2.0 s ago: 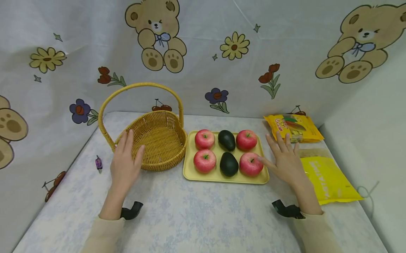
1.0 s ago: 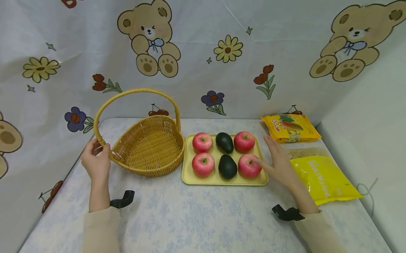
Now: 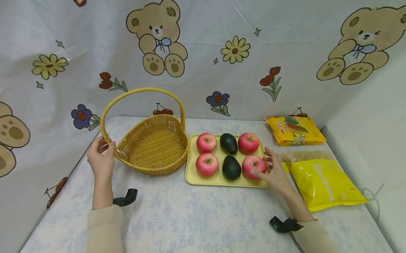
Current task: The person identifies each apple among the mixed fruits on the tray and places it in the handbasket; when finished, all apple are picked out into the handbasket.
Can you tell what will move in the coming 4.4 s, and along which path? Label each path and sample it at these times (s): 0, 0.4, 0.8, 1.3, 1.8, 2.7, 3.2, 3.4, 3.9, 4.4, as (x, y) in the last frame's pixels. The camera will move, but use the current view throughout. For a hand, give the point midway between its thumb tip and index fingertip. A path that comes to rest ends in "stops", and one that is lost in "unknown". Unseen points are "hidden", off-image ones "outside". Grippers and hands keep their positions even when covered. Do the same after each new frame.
red apple: (254, 167) (254, 167) (254, 167) (254, 168) (253, 161) (185, 137) (155, 140) (149, 140) (147, 141) (147, 143)
right hand: (262, 159) (259, 163) (257, 165) (257, 165) (256, 160) (186, 135) (156, 138) (150, 139) stops

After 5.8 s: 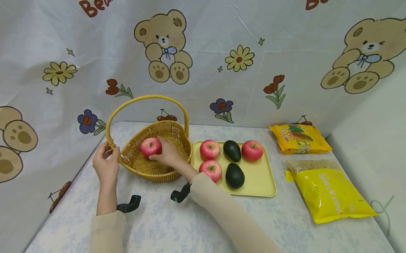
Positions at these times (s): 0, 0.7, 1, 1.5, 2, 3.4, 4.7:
right hand: (156, 146) (192, 151) (229, 143) (263, 133) (266, 136) (258, 147) (260, 143)

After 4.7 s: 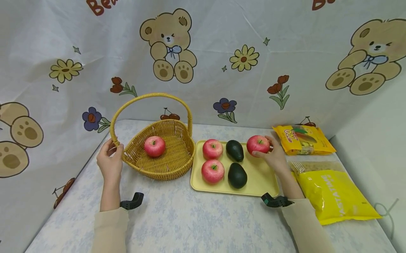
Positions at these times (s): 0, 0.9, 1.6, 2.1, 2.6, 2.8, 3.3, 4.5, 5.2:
red apple: (258, 145) (207, 135) (164, 154) (158, 157) (156, 157) stops
right hand: (263, 144) (210, 133) (167, 152) (162, 157) (158, 157) (159, 159) (158, 159) (188, 151) (222, 152)

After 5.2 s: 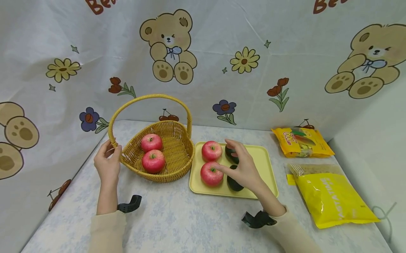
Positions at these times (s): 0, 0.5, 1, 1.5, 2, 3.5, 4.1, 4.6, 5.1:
red apple: (212, 174) (212, 174) (212, 174) (212, 174) (212, 174) (211, 169) (199, 154) (176, 141) (170, 140)
right hand: (222, 154) (222, 155) (219, 160) (215, 166) (214, 170) (212, 169) (199, 152) (178, 139) (172, 138)

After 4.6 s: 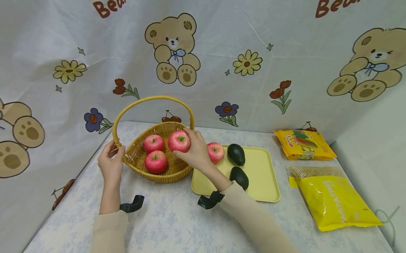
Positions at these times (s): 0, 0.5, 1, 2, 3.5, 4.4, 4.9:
red apple: (180, 142) (173, 141) stops
right hand: (181, 140) (175, 139) (174, 138) (174, 136) (221, 132) (217, 143) (215, 147)

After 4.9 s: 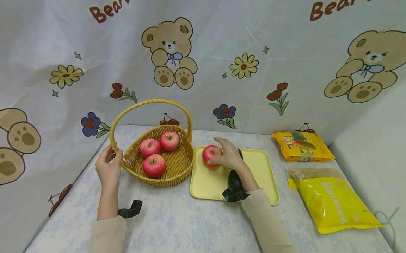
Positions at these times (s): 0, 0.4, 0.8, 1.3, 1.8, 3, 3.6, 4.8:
red apple: (212, 156) (212, 156) (212, 156) (211, 155) (211, 155) (214, 145) (195, 149) (172, 153)
right hand: (214, 150) (212, 153) (211, 154) (211, 155) (212, 154) (214, 143) (194, 147) (173, 150)

